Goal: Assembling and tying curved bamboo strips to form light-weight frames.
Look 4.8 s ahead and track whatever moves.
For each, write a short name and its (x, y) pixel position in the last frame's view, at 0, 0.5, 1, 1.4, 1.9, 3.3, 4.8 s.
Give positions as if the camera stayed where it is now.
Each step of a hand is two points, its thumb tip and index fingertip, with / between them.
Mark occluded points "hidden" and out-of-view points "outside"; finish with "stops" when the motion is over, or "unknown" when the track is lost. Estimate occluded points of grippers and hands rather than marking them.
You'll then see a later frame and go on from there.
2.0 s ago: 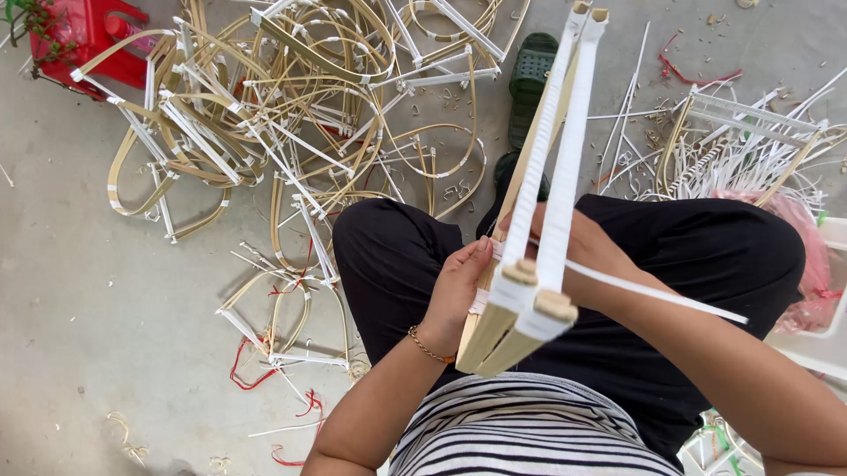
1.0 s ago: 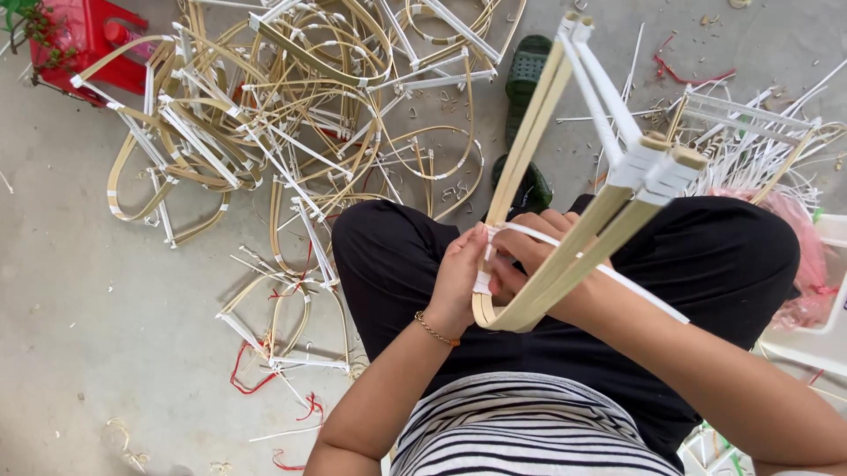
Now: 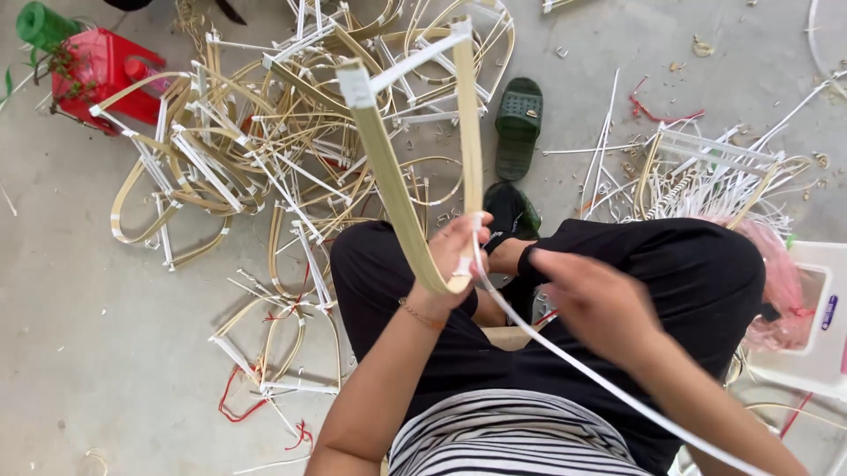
U-shaped bamboo frame with white crossbars: (421, 165) (438, 180) (585, 186) (602, 198) (561, 242) (812, 314) (471, 231)
white binding strip: (596, 377) (621, 366) (656, 315) (642, 308) hidden (702, 340) (763, 303)
green-handled scissors: hidden (717, 407) (717, 407) (707, 393) (721, 416) (670, 373) (607, 431)
left hand: (463, 214)/(482, 214) (499, 228)/(520, 234) (605, 197)/(606, 215) (642, 221)/(648, 238) (671, 270)/(673, 277) (685, 274)/(675, 281) (439, 241)/(431, 232)
right hand: (547, 290)/(542, 261) (535, 329)/(529, 330) (651, 347)/(659, 339) (661, 392)/(702, 392) (686, 395)/(712, 389) (634, 366)/(664, 337) (712, 323)/(714, 324)

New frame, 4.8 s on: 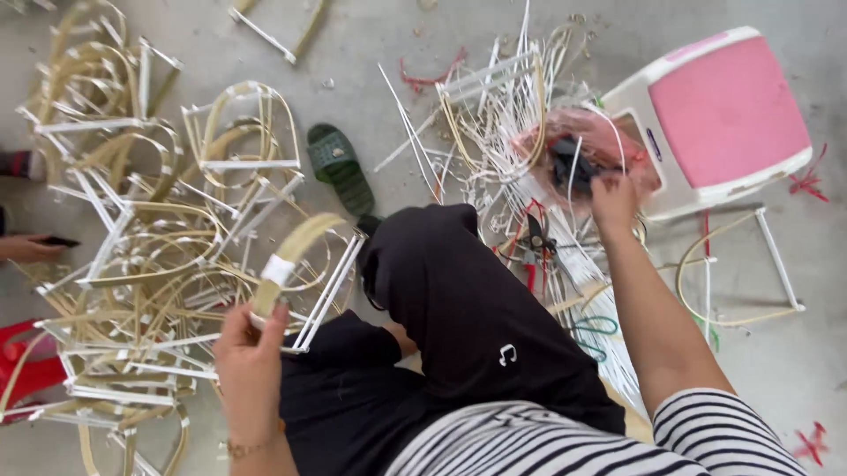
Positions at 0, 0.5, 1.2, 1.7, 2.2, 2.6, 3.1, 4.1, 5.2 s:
U-shaped bamboo frame with white crossbars: (307, 280) (323, 282) (300, 318) (358, 317) (375, 333) (376, 328) (379, 330) (361, 335) (394, 324)
white binding strip: (614, 139) hidden hidden (360, 199) (366, 235) (362, 242) (354, 302) (393, 293) (346, 294)
left hand: (280, 311)/(273, 307) (338, 342)/(337, 320) (304, 373)/(309, 346) (304, 344)/(330, 352) (335, 336)/(350, 348) (351, 323)/(359, 343) (357, 319)/(371, 326) (346, 326)/(357, 311) (357, 363)/(345, 336)
right hand: (594, 183)/(597, 182) (481, 213)/(473, 217) (558, 95)/(553, 102) (363, 241)/(357, 236) (384, 277)/(379, 271) (367, 290)/(361, 276) (384, 360)/(371, 364) (355, 340)/(353, 351) (377, 319)/(392, 323)

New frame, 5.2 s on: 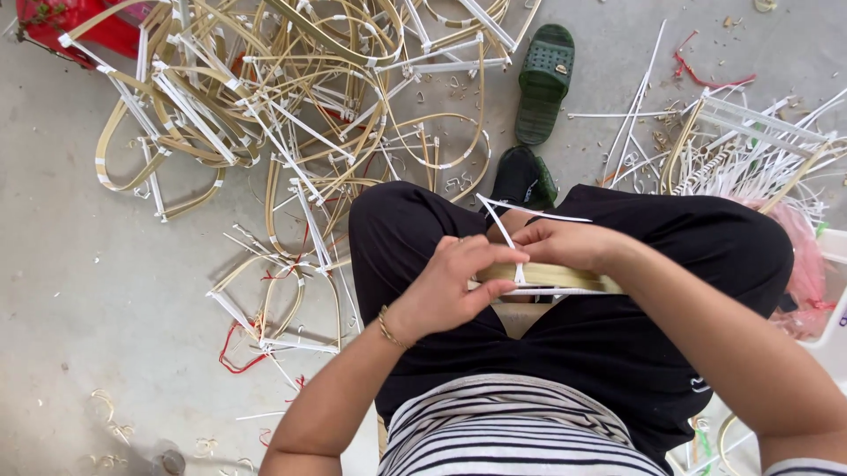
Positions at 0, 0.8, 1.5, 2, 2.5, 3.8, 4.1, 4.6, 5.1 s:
U-shaped bamboo frame with white crossbars: (545, 279) (552, 277) (553, 279) (557, 279) (555, 286) (561, 276) (589, 255) (514, 194) (570, 220)
white binding strip: (496, 212) (545, 377) (506, 217) (562, 386) (543, 154) (536, 202) (560, 204) (616, 207) (572, 213)
left hand: (511, 289)/(519, 258) (521, 282)/(523, 261) (516, 284)/(522, 260) (519, 287)/(520, 264) (525, 305)/(533, 270) (504, 268)/(526, 248) (462, 205)/(475, 198) (478, 226)/(498, 232) (501, 237)/(520, 251)
right hand: (510, 256)/(512, 268) (519, 331)/(529, 318) (552, 229)/(559, 235) (524, 323)/(538, 312) (523, 233)/(522, 247) (542, 223)/(536, 226) (627, 184)/(613, 186) (751, 243)/(725, 244) (528, 241)/(531, 230)

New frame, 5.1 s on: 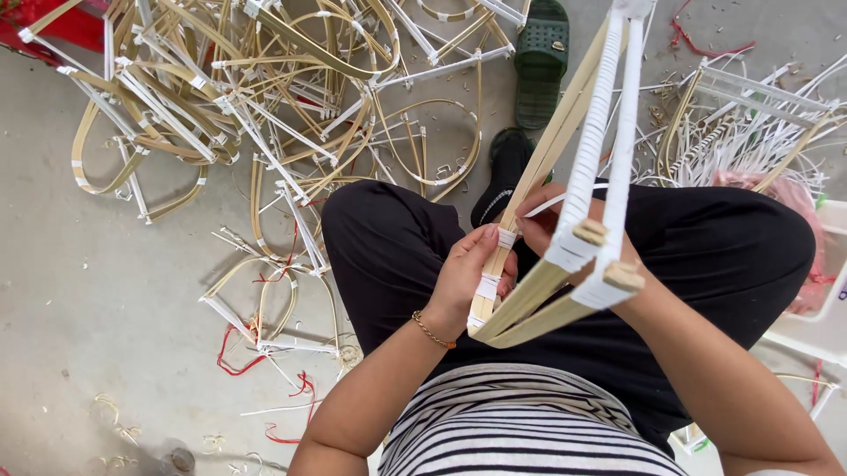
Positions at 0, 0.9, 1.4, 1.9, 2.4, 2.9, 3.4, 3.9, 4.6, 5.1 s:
U-shaped bamboo frame with white crossbars: (562, 205) (616, 216) (607, 214) (632, 219) (602, 208) (605, 205) (568, 188) (540, 178) (556, 187) (603, 194)
white binding strip: (562, 198) (590, 201) (594, 203) (589, 211) (575, 208) (565, 214) (548, 214) (583, 225) (537, 180) (550, 232)
left hand: (492, 226)/(511, 240) (501, 223)/(524, 236) (501, 220)/(522, 234) (504, 222)/(524, 234) (499, 220)/(515, 237) (495, 217)/(511, 233) (495, 218)/(511, 234) (491, 215)/(511, 224) (486, 211)/(502, 226) (482, 207)/(501, 219)
right hand: (517, 230)/(521, 218) (522, 229)/(528, 218) (530, 220)/(533, 209) (529, 220)/(531, 210) (519, 224)/(519, 214) (510, 218)/(516, 208) (514, 215)/(519, 206) (502, 236)/(503, 222) (506, 221)/(511, 210) (508, 252)/(508, 235)

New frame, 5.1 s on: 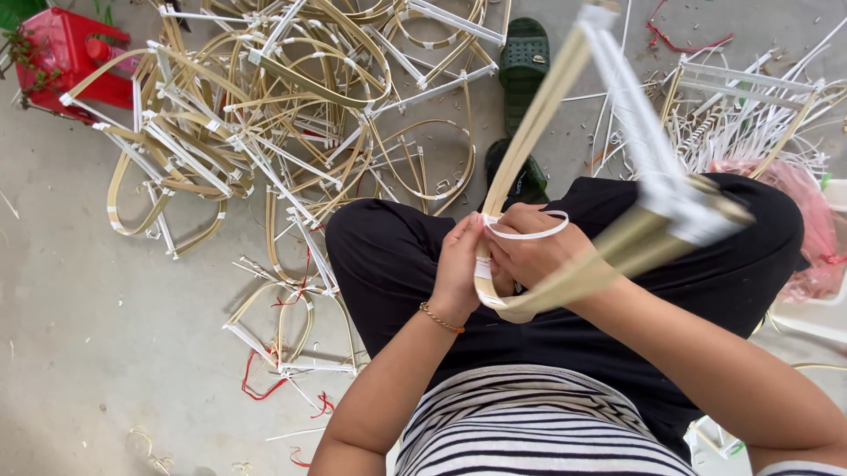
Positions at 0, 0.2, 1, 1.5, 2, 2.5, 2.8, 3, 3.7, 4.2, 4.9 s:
U-shaped bamboo frame with white crossbars: (589, 192) (626, 207) (420, 155) (396, 166) (484, 114) (528, 169) (465, 179) (488, 160) (460, 203) (692, 168) (592, 252)
white binding strip: (540, 233) (533, 242) (496, 325) (571, 303) (597, 236) (616, 364) (639, 370) (648, 380) (647, 389) hidden hidden
green-handled scissors: hidden hidden hidden hidden (688, 375) (601, 353) (621, 359) (702, 366) (648, 314) (704, 295) hidden
left hand: (475, 215)/(495, 225) (479, 217)/(498, 232) (463, 203)/(488, 201) (480, 205)/(503, 208) (524, 135)/(545, 150) (603, 194)/(610, 191) (622, 201)/(629, 199) (622, 201)/(634, 211) (619, 218)/(632, 228) (574, 186)/(580, 151) (513, 223)/(490, 178)
right hand: (501, 256)/(500, 240) (505, 254)/(501, 236) (505, 282)/(501, 247) (544, 330)/(538, 332) (682, 304)/(700, 275) (617, 369)/(613, 342) (632, 385)/(639, 364) (680, 353)/(714, 333) (630, 332)/(671, 288) (697, 293)/(728, 272) (730, 243)/(731, 203)

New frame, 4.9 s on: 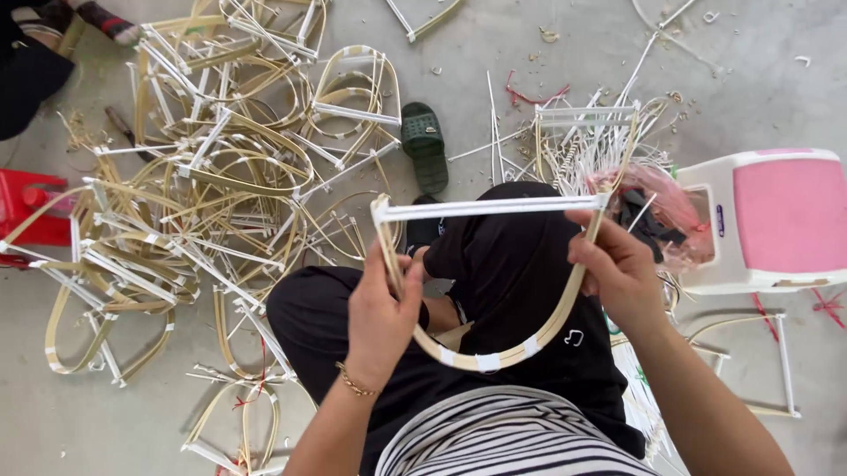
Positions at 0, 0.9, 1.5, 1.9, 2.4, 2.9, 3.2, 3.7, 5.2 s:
U-shaped bamboo frame with white crossbars: (487, 278) (410, 223) hidden hidden hidden hidden hidden hidden hidden
U-shaped bamboo frame with white crossbars: (585, 156) (585, 156) (585, 156) (580, 164) (491, 55) (349, 137) (372, 205) (336, 283) (363, 252)
left hand: (416, 269)/(388, 237) (320, 221)/(322, 213) (330, 267)/(317, 263) (327, 278)/(316, 276) (423, 235)/(417, 213) (369, 222)/(352, 198) (426, 289)/(403, 243) (399, 284)/(399, 255) (359, 241)/(359, 227)
right hand: (586, 245)/(577, 215) (564, 260)/(572, 197) (561, 220)/(566, 208) (545, 207)/(556, 201) (607, 91)/(582, 125) (529, 178)/(497, 192) (498, 175)/(478, 170) (438, 269)/(424, 239) (428, 244)/(420, 216)

